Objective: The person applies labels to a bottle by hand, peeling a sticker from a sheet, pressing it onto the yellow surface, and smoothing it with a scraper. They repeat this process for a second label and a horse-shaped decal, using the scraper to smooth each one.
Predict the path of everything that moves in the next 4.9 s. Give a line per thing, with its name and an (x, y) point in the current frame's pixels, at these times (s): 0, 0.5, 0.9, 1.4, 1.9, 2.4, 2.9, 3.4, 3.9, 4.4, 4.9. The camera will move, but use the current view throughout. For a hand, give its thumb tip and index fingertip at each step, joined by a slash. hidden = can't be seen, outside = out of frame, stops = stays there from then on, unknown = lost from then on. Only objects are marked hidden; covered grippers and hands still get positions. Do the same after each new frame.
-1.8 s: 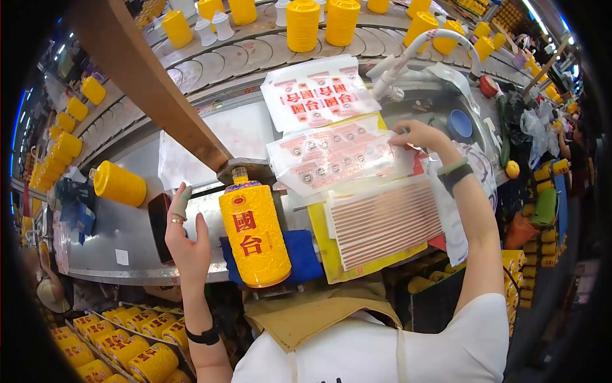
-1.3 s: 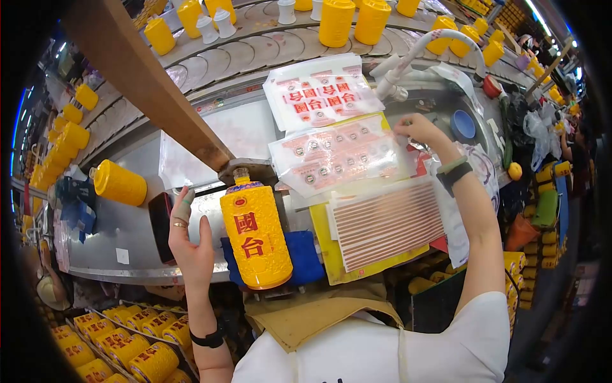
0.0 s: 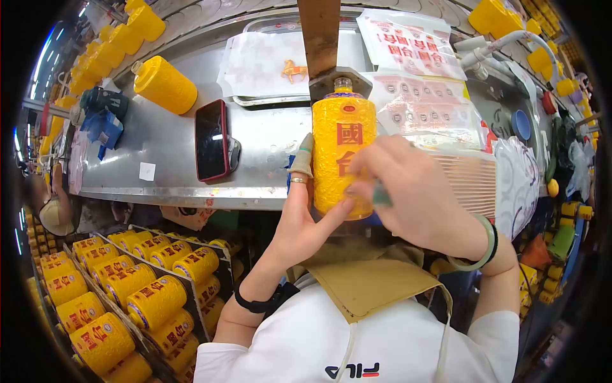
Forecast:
black scraper with green edge: (382, 195) (393, 180) (401, 181) stops
left hand: (351, 203)/(312, 136) (347, 206)/(314, 139) (353, 218)/(315, 141) (356, 208)/(311, 143) (356, 209)/(313, 142) (355, 218)/(315, 143) (351, 210)/(313, 145) unknown
right hand: (372, 189)/(365, 172) (351, 185)/(373, 177) (365, 175)/(381, 175) (358, 183)/(377, 177) (363, 182)/(379, 178) (365, 181)/(378, 176) (367, 177)/(378, 176) (358, 187)/(375, 175) (364, 180)/(377, 176) (358, 187)/(374, 175) (356, 186)/(374, 175)

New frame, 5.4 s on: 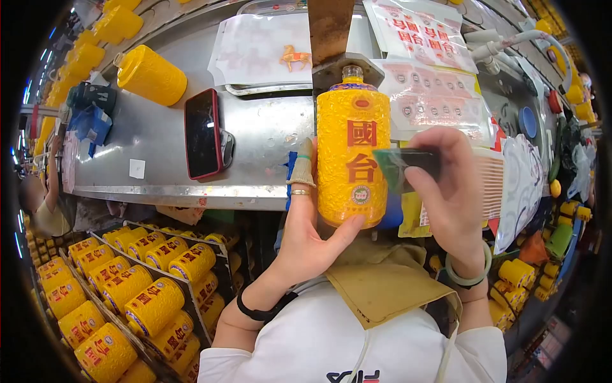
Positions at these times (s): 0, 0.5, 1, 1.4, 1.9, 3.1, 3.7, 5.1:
black scraper with green edge: (406, 166) (415, 173) (405, 214) (418, 211) (393, 243) (379, 186) (416, 225) (382, 243)
small round emblem sticker: (361, 194) (360, 195) (357, 194) (366, 192) (383, 190) (359, 192) (357, 194) (386, 189)
left hand: (362, 217)/(313, 141) (363, 218)/(315, 143) (370, 216)/(324, 145) (356, 215)/(321, 153) (356, 213)/(319, 155) (360, 229)/(311, 151) (377, 209)/(347, 144) (361, 213)/(321, 152)
right hand: (410, 174)/(417, 138) (421, 165)/(428, 139) (407, 205)/(413, 189) (419, 203)/(424, 188) (392, 231)/(398, 217) (406, 206)/(400, 184) (425, 216)/(431, 198) (386, 232)/(389, 218)

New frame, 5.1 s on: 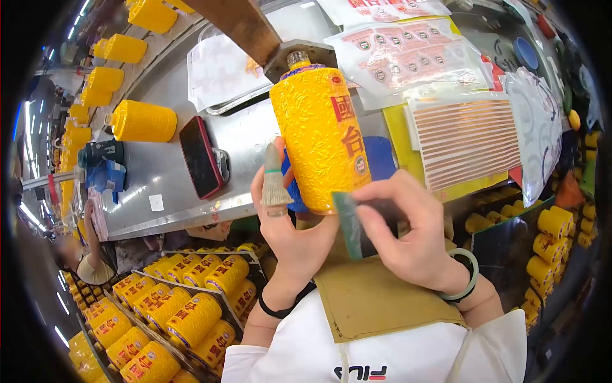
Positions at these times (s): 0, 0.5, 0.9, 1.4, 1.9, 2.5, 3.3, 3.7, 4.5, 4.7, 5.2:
black scraper with green edge: (361, 223) (365, 173) (353, 200) (392, 206) (396, 192) (385, 213) (374, 179) (315, 128) (396, 141) (400, 107) (263, 100)
small round emblem sticker: (361, 165) (342, 171) (333, 176) (324, 178) (323, 179) (356, 169) (351, 170) (342, 174) (323, 180) stops
left hand: (344, 195)/(278, 147) (332, 199)/(279, 147) (329, 198)/(276, 145) (338, 202)/(281, 146) (341, 202)/(340, 187) (326, 208)/(297, 186) (333, 199)/(293, 170) (330, 203)/(291, 173) (348, 208)/(299, 148) (353, 194)/(347, 155) (339, 197)/(275, 144)
right hand: (365, 210)/(362, 196) (377, 167)/(360, 142) (369, 232)/(352, 233) (388, 211)/(400, 191) (406, 178)/(407, 155) (388, 198)/(391, 185) (385, 171)/(370, 147) (358, 152)/(333, 135) (392, 156)/(397, 126) (404, 110)/(411, 71) (286, 116)/(256, 92)

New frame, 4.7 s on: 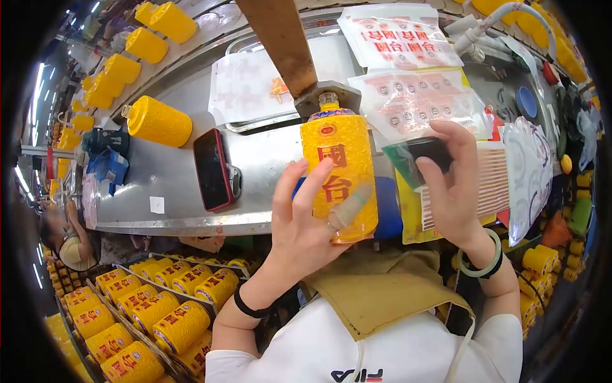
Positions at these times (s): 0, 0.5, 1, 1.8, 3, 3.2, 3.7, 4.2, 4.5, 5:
black scraper with green edge: (416, 159) (310, 138) (340, 137) (391, 252) (407, 237) (404, 237) (418, 198) (379, 176) (385, 194) (397, 153)
small round emblem sticker: (340, 212) (341, 213) (353, 212) (362, 207) (348, 209) stops
left hand: (362, 226)/(365, 193) (350, 228)/(300, 174) (350, 231)/(289, 177) (352, 227)/(305, 180) (353, 238)/(327, 201) (364, 241)/(367, 223) (345, 230)/(330, 209) (350, 226)/(310, 186) (349, 224)/(308, 186) (351, 228)/(301, 184)
right hand: (418, 161)/(429, 130) (326, 155)/(307, 130) (370, 144)/(348, 134) (396, 245)/(401, 230) (413, 225)/(417, 212) (411, 227)/(414, 214) (424, 195)/(423, 167) (398, 179)/(394, 170) (394, 193)/(391, 182) (344, 210)/(320, 189)

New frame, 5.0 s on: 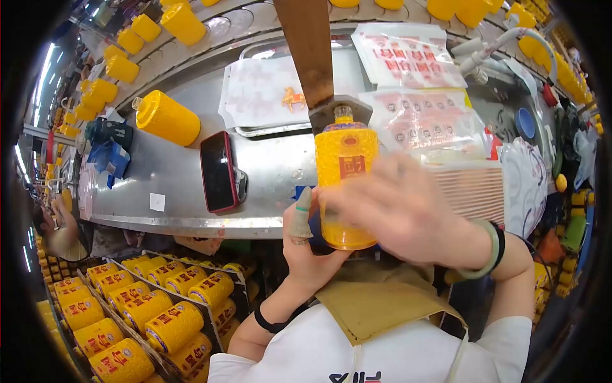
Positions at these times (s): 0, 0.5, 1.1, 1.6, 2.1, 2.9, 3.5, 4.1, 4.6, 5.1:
black scraper with green edge: (407, 167) (423, 119) (453, 136) (481, 136) (484, 141) (311, 308) (245, 301) (346, 280) (351, 123) (401, 168)
left hand: (356, 237)/(313, 192) (339, 256)/(291, 189) (194, 193)/(177, 165) (204, 244)/(187, 227) (194, 243)/(170, 222) unknown
right hand: (356, 218)/(337, 196) (431, 125)/(432, 102) (469, 128)/(462, 100) (500, 125)/(492, 101) (501, 132)/(495, 108) (287, 329)/(274, 303) (216, 315)/(222, 295) (332, 302)/(326, 248) (362, 127)/(351, 97) (402, 162)/(406, 147)

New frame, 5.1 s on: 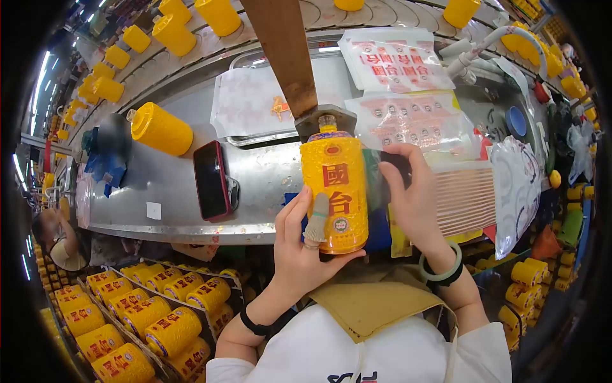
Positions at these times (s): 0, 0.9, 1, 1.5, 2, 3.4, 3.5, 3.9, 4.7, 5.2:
black scraper with green edge: (384, 173) (345, 272) (361, 243) (391, 239) (418, 210) (413, 154) (394, 171) (401, 170) (343, 193) (324, 169)
left hand: (358, 250)/(326, 198) (339, 246)/(300, 203) (338, 247)/(299, 209) (328, 242)/(326, 231) (353, 258)/(344, 233) (352, 269)/(320, 203) (363, 264)/(334, 203) (356, 242)/(360, 205) (349, 235)/(298, 187) (353, 239)/(291, 186)
right hand: (385, 167)/(389, 153) (359, 288)/(342, 286) (368, 272)/(356, 266) (397, 230)/(399, 216) (432, 201)/(432, 186) (430, 163)/(423, 125) (404, 168)/(403, 140) (409, 168)/(412, 146) (362, 232)/(340, 221) (338, 168)/(322, 142)

